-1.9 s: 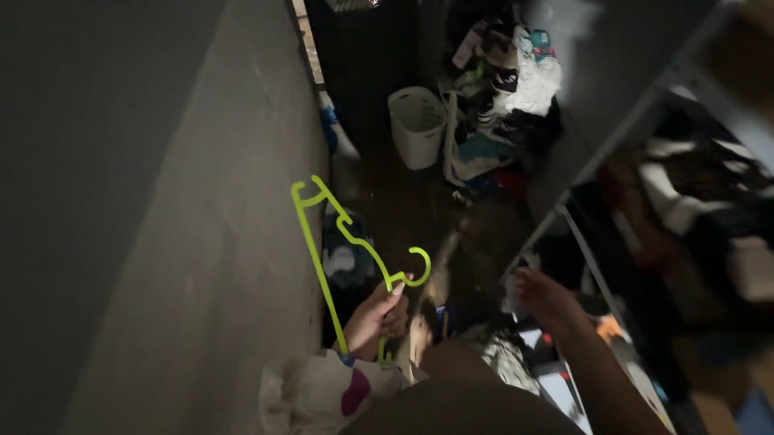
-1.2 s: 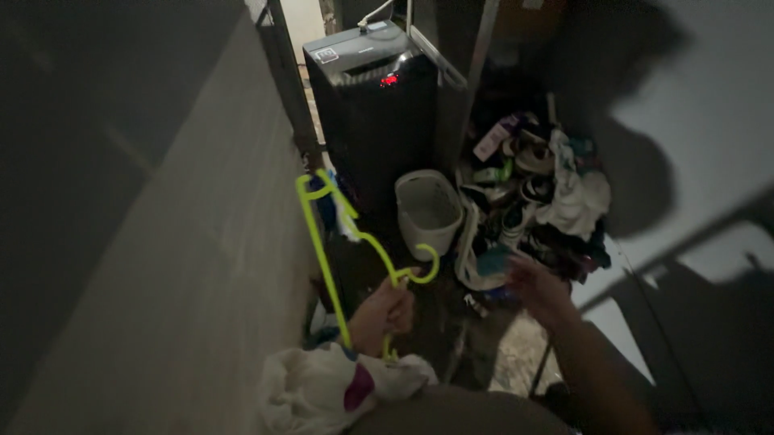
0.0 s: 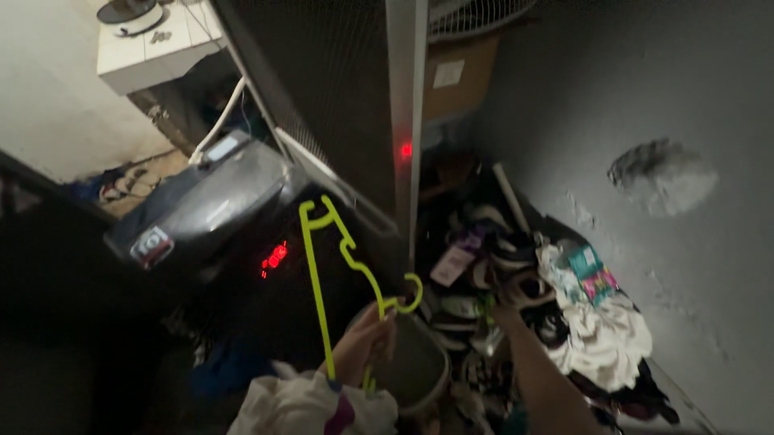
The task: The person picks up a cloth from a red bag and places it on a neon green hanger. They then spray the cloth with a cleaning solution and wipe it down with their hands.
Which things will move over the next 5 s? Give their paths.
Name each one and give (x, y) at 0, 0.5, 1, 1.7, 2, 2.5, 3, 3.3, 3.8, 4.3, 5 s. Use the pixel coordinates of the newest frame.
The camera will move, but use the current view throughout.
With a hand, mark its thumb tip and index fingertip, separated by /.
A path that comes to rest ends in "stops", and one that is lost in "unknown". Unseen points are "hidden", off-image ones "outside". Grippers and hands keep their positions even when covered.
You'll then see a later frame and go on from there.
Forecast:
neon green plastic hanger: (351, 304) (350, 275) (397, 268) outside outside hidden hidden hidden hidden hidden hidden
white cloth with purple print: (312, 408) (318, 344) (319, 302) outside outside hidden hidden hidden hidden hidden hidden
green and white spray bottle: (469, 307) (469, 307) (492, 325) outside hidden hidden hidden hidden hidden hidden hidden
left hand: (389, 315)/(400, 303) (389, 285)/(401, 277) (426, 300)/(445, 291) outside unknown
right hand: (484, 313)/(485, 315) (472, 314)/(471, 305) (515, 354)/(514, 342) unknown

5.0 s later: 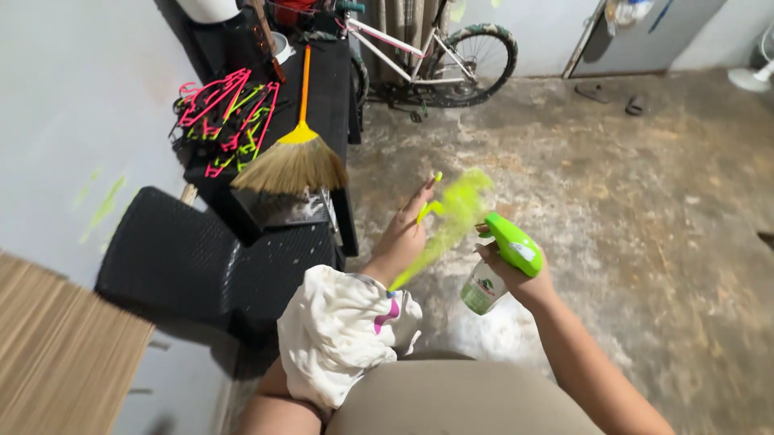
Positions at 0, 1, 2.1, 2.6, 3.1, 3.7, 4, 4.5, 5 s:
neon green plastic hanger: (441, 232) (337, 8) (384, 2) (376, 22) (373, 35) (371, 42) (374, 43) (344, 59) (291, 28)
white cloth with purple print: (339, 329) (349, 88) (441, 29) (426, 20) (410, 25) (408, 38) (413, 34) (376, 44) (320, 14)
green and white spray bottle: (496, 268) (443, 94) outside outside (440, 1) (440, 17) (442, 10) (396, 26) (331, 39)
left hand: (421, 219)/(430, 179) outside outside (414, 1)/outside (401, 11)/outside (400, 18)/(391, 8) (398, 17)/(390, 9) (359, 31)/(350, 28) (308, 2)/outside
right hand: (486, 255)/(489, 226) (435, 102)/(422, 100) outside outside (429, 11)/outside (423, 26)/(422, 16) (433, 15)/(429, 8) (385, 27)/(383, 26) (321, 41)/(324, 39)

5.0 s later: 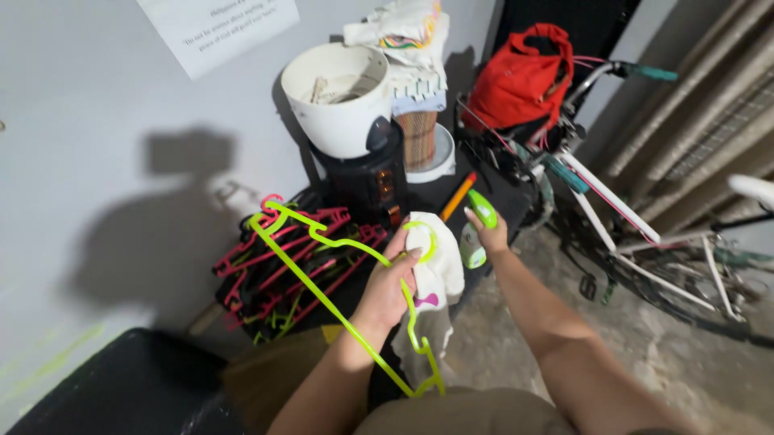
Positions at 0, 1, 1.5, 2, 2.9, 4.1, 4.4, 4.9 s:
neon green plastic hanger: (358, 285) (471, 273) (553, 279) (602, 287) (609, 286) (605, 278) (592, 263) (609, 260)
white cloth with purple print: (433, 275) (563, 271) (671, 312) (702, 332) (729, 329) (728, 330) (726, 324) (712, 363)
left hand: (418, 252)/(421, 219) (551, 255)/(551, 219) (652, 283)/(650, 251) (709, 316)/(715, 281) (713, 312)/(721, 276) (731, 305)/(719, 255) (713, 286)/(705, 265) (709, 302)/(711, 312)
right hand: (467, 215)/(476, 209) (588, 237)/(555, 236) (712, 273)/(689, 266) (753, 282)/(771, 291) (744, 295)/(773, 304) outside outside outside/(767, 260)

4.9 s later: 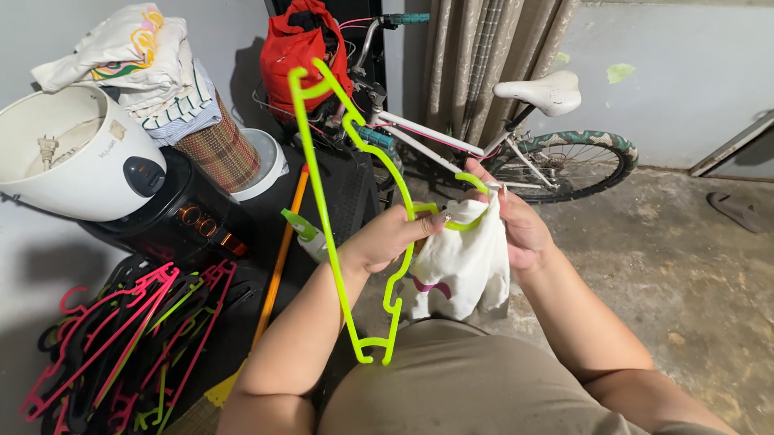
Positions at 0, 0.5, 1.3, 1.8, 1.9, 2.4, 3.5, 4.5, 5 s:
neon green plastic hanger: (369, 217) (355, 231) (416, 229) (386, 213) (380, 214) (466, 235) (544, 271) (570, 251) (396, 171)
white cloth with purple print: (466, 263) (469, 236) (477, 221) (503, 229) (500, 227) (475, 214) (487, 183) (487, 192) (524, 270)
left hand: (442, 219)/(455, 223) (445, 216)/(437, 221) (460, 231)/(456, 233) (459, 204)/(465, 219) (455, 199)/(463, 216) (459, 227)/(457, 218) (485, 219)/(476, 210) (506, 218)/(512, 197) (443, 190)/(460, 204)
right hand: (501, 198)/(472, 164) (513, 159)/(495, 158) (471, 202)/(474, 179) (536, 154)/(505, 151) (521, 160)/(500, 145) (464, 200)/(475, 186) (476, 165)/(492, 167) (491, 157)/(497, 162) (521, 232)/(522, 207)

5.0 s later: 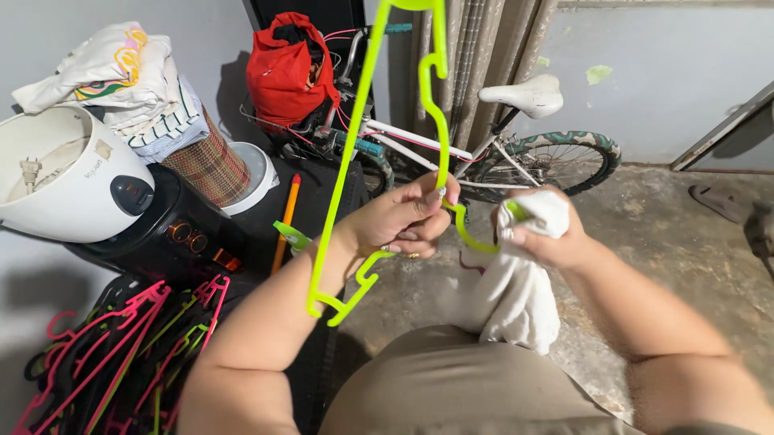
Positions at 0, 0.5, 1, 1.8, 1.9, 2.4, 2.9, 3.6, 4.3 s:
neon green plastic hanger: (387, 181) (387, 196) (388, 208) (353, 230) (363, 229) (420, 201) (380, 198) (447, 200) (323, 215)
white cloth with purple print: (518, 272) (512, 274) (498, 231) (514, 239) (511, 238) (500, 254) (521, 277) (537, 201) (506, 239)
left hand: (434, 197)/(451, 211) (433, 194)/(448, 202) (436, 211)/(453, 220) (431, 231)/(445, 237) (439, 235)/(453, 239) (461, 237)/(474, 240) (431, 217)/(459, 229) (477, 225)/(497, 234) (402, 217)/(422, 222)
right hand: (512, 234)/(512, 211) (524, 201)/(500, 203) (513, 184)/(510, 177) (601, 180)/(525, 164) (565, 196)/(520, 168) (482, 219)/(489, 199) (575, 202)/(526, 186) (567, 165)/(550, 167) (590, 158)/(514, 144)

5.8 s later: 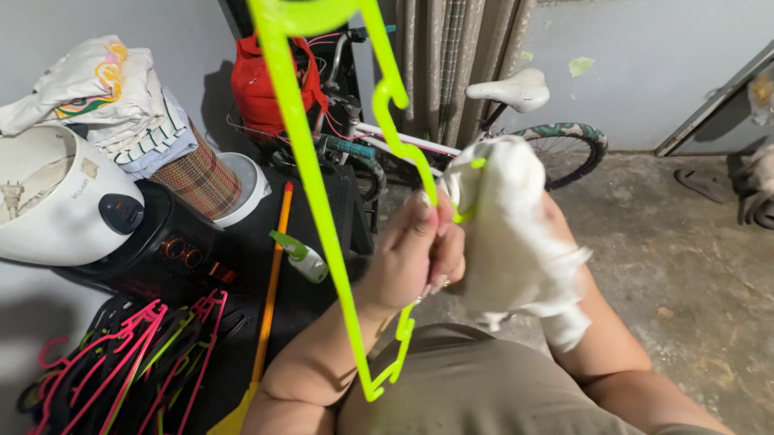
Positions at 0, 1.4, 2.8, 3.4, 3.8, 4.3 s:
neon green plastic hanger: (373, 211) (345, 225) (375, 212) (306, 254) (475, 210) (460, 227)
left hand: (425, 209)/(443, 234) (412, 223)/(434, 256) (423, 206)/(440, 234) (393, 247)/(414, 266) (432, 206)/(432, 180) (449, 216)/(429, 209)
right hand: (493, 188)/(490, 162) (518, 192)/(508, 172) (500, 184)/(491, 179) (513, 181)/(498, 173) (522, 183)/(503, 173) (530, 192)/(511, 178)

